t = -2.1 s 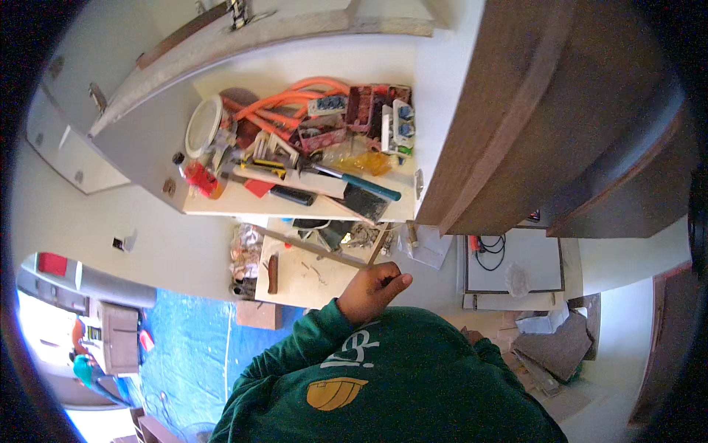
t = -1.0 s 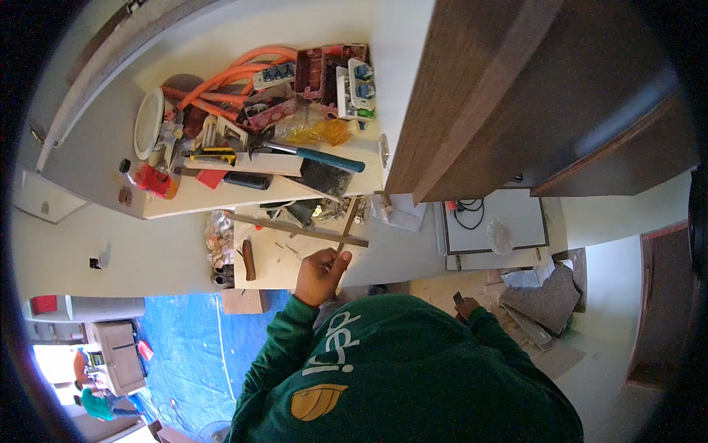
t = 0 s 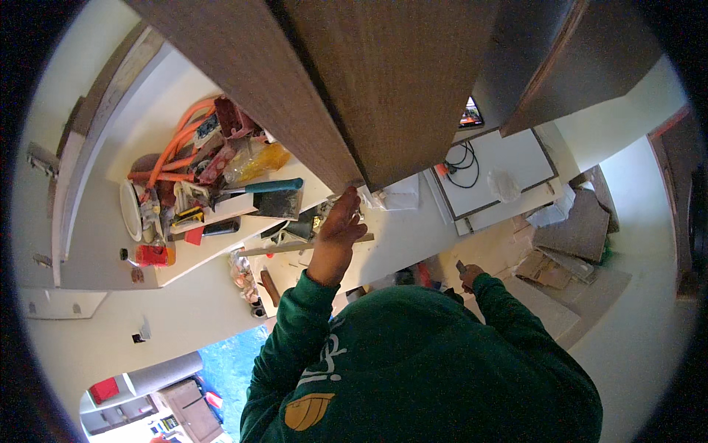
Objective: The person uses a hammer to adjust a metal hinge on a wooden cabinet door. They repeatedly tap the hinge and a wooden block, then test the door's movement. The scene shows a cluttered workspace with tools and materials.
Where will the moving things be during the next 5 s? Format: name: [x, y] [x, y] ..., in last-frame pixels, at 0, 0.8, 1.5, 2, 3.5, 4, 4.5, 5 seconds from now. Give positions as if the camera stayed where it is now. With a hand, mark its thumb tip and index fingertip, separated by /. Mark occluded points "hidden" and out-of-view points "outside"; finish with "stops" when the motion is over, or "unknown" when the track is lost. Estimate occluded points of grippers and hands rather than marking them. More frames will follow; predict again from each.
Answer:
claw hammer with teal handle: [250, 188] [250, 188] [250, 188] [250, 188] [250, 188] [241, 196] [235, 233] [266, 267]
left hand: [361, 230]/[352, 189] [393, 245]/[363, 189] [382, 230]/[366, 198] [364, 217]/[362, 196] [279, 207]/[288, 201] [253, 181]/[265, 182] [257, 229]/[264, 228] [266, 260]/[281, 266]
right hand: [457, 274]/[459, 279] [462, 293]/[465, 295] [459, 282]/[463, 289] [465, 291]/[467, 296] [462, 274]/[462, 274] [467, 280]/[469, 282] [468, 285]/[473, 288] [464, 277]/[466, 278]

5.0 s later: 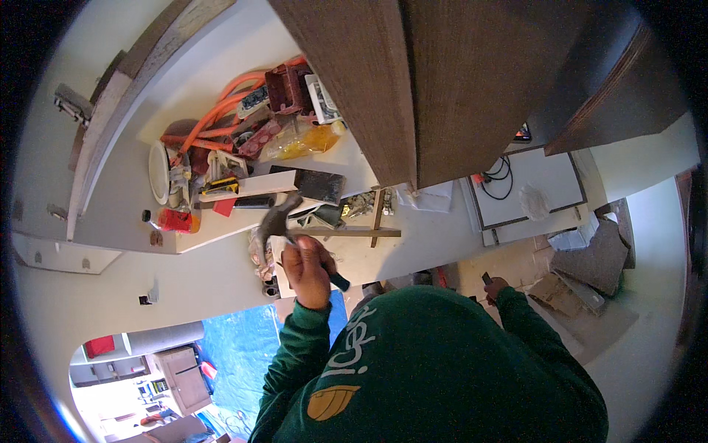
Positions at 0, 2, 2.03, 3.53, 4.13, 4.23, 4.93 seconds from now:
claw hammer with teal handle: [301, 247] [388, 253] [389, 253] [391, 247] [394, 259] [391, 262] [365, 261]
flat metal scraper blade: [487, 280] [482, 305] [481, 306] [473, 298] [477, 269] [477, 263] [427, 250]
left hand: [302, 239]/[316, 248] [393, 227]/[392, 233] [392, 227]/[391, 234] [397, 212]/[398, 222] [378, 223]/[385, 232] [371, 226]/[379, 229] [357, 254]/[375, 244]
right hand: [484, 287]/[485, 289] [475, 309]/[480, 315] [474, 310]/[479, 315] [470, 303]/[473, 308] [470, 269]/[466, 274] [474, 254]/[466, 261] [437, 235]/[419, 218]

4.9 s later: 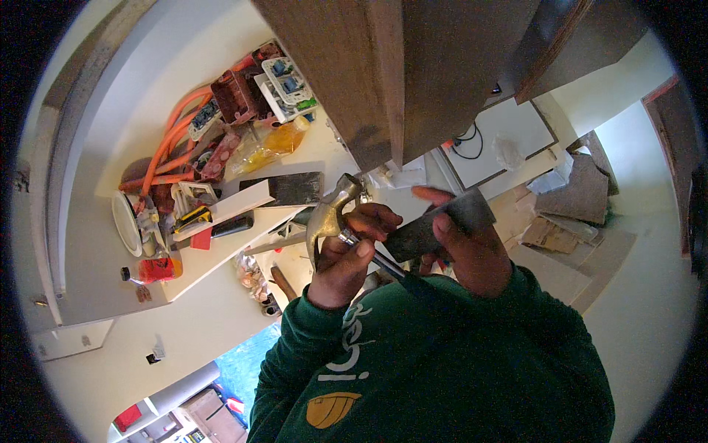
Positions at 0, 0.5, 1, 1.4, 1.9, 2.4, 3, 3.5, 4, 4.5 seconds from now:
claw hammer with teal handle: [376, 257] [386, 237] [398, 234] [445, 236] [400, 225] [393, 221] [389, 222] [392, 214] [395, 209] [403, 228]
flat metal scraper blade: [439, 226] [421, 249] [418, 233] [332, 267] [293, 328] [293, 319] [288, 319] [293, 313] [294, 313] [310, 314]
left hand: [366, 252]/[380, 235] [388, 239]/[384, 218] [413, 267]/[405, 240] [335, 277]/[325, 270] [297, 340]/[289, 335] [295, 330]/[286, 328] [293, 329]/[282, 327] [295, 324]/[287, 324] [297, 325]/[290, 322] [314, 322]/[307, 318]
right hand: [452, 208]/[417, 195] [421, 234]/[400, 230] [428, 231]/[413, 222] [448, 245]/[441, 233] [396, 229]/[395, 220] [386, 216]/[392, 220] [384, 218]/[390, 221] [386, 214]/[394, 218] [387, 211]/[392, 215] [394, 225]/[398, 224]

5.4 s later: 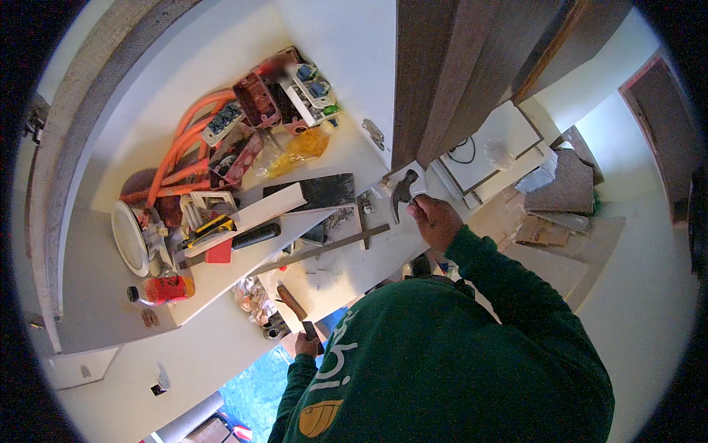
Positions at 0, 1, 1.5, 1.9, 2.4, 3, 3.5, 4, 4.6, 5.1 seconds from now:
claw hammer with teal handle: [420, 207] [423, 202] [429, 205] [430, 194] [431, 190] [434, 180] [327, 180] [223, 207] [223, 198] [231, 184]
flat metal scraper blade: [312, 337] [307, 333] [305, 332] [305, 330] [309, 333] [309, 336] [313, 343] [332, 353] [333, 352] [326, 350]
left hand: [317, 340]/[309, 337] [313, 337]/[305, 336] [311, 337]/[303, 335] [311, 335]/[302, 334] [315, 341]/[307, 339] [316, 342]/[307, 341] [316, 344]/[309, 344] [335, 355]/[327, 355] [337, 353]/[330, 354] [329, 350]/[323, 351]
right hand: [411, 206]/[418, 206] [414, 201]/[422, 202] [416, 206]/[425, 206] [419, 194]/[431, 197] [420, 192]/[432, 197] [418, 187]/[427, 187] [306, 190]/[315, 182] [220, 213]/[223, 206] [217, 207]/[219, 203] [222, 199]/[224, 195]

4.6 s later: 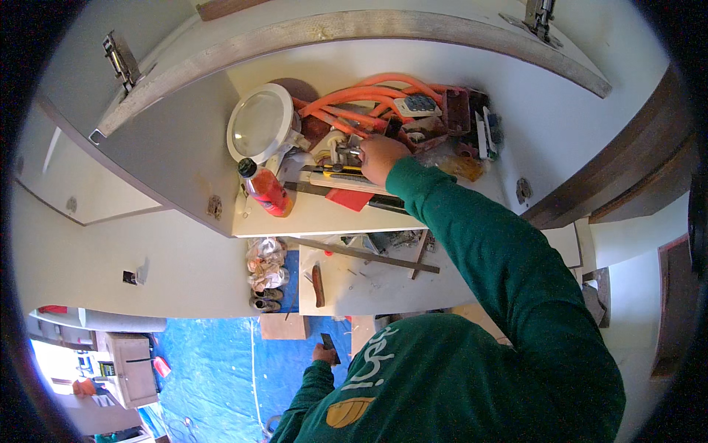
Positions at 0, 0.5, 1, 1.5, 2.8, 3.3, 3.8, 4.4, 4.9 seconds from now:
claw hammer with teal handle: [374, 158] [389, 153] [396, 156] [403, 176] stops
flat metal scraper blade: [330, 349] [327, 344] [334, 268] [394, 247] [555, 247] [556, 254] [560, 254] [598, 253] [621, 215]
left hand: [334, 351]/[326, 349] [331, 345]/[323, 343] [341, 280]/[335, 276] [393, 259]/[385, 248] [482, 248]/[499, 286] [526, 261]/[506, 288] [658, 306]/[647, 335] [609, 294]/[599, 315] [519, 311]/[517, 301]
right hand: [367, 161]/[368, 159] [376, 158]/[377, 156] [386, 165]/[383, 155] [403, 256]/[390, 242] [562, 245]/[546, 246] [561, 254]/[547, 252] [561, 250]/[550, 248] [607, 245]/[593, 239] [626, 205]/[616, 193]

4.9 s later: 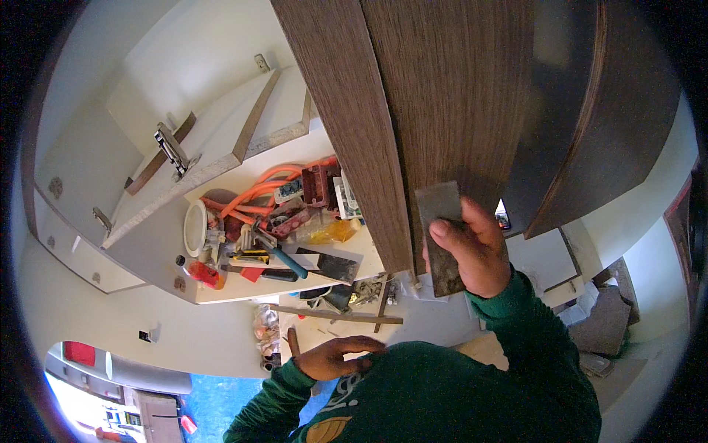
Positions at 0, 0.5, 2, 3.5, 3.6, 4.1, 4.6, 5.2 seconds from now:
flat metal scraper blade: [442, 238] [414, 218] [413, 210] [407, 215] [407, 212] [410, 215] [412, 205] [418, 193]
left hand: [370, 361]/[378, 351] [397, 219]/[385, 227] [400, 182]/[403, 196] [398, 190]/[398, 204] [398, 186]/[397, 202] [401, 187]/[397, 204] [405, 179]/[395, 199] [412, 179]/[399, 191]
right hand: [439, 223]/[427, 213] [414, 187]/[409, 193] [415, 181]/[408, 187] [411, 188]/[411, 196] [411, 185]/[411, 194] [414, 183]/[412, 194] [416, 188]/[410, 191] [422, 179]/[416, 187]

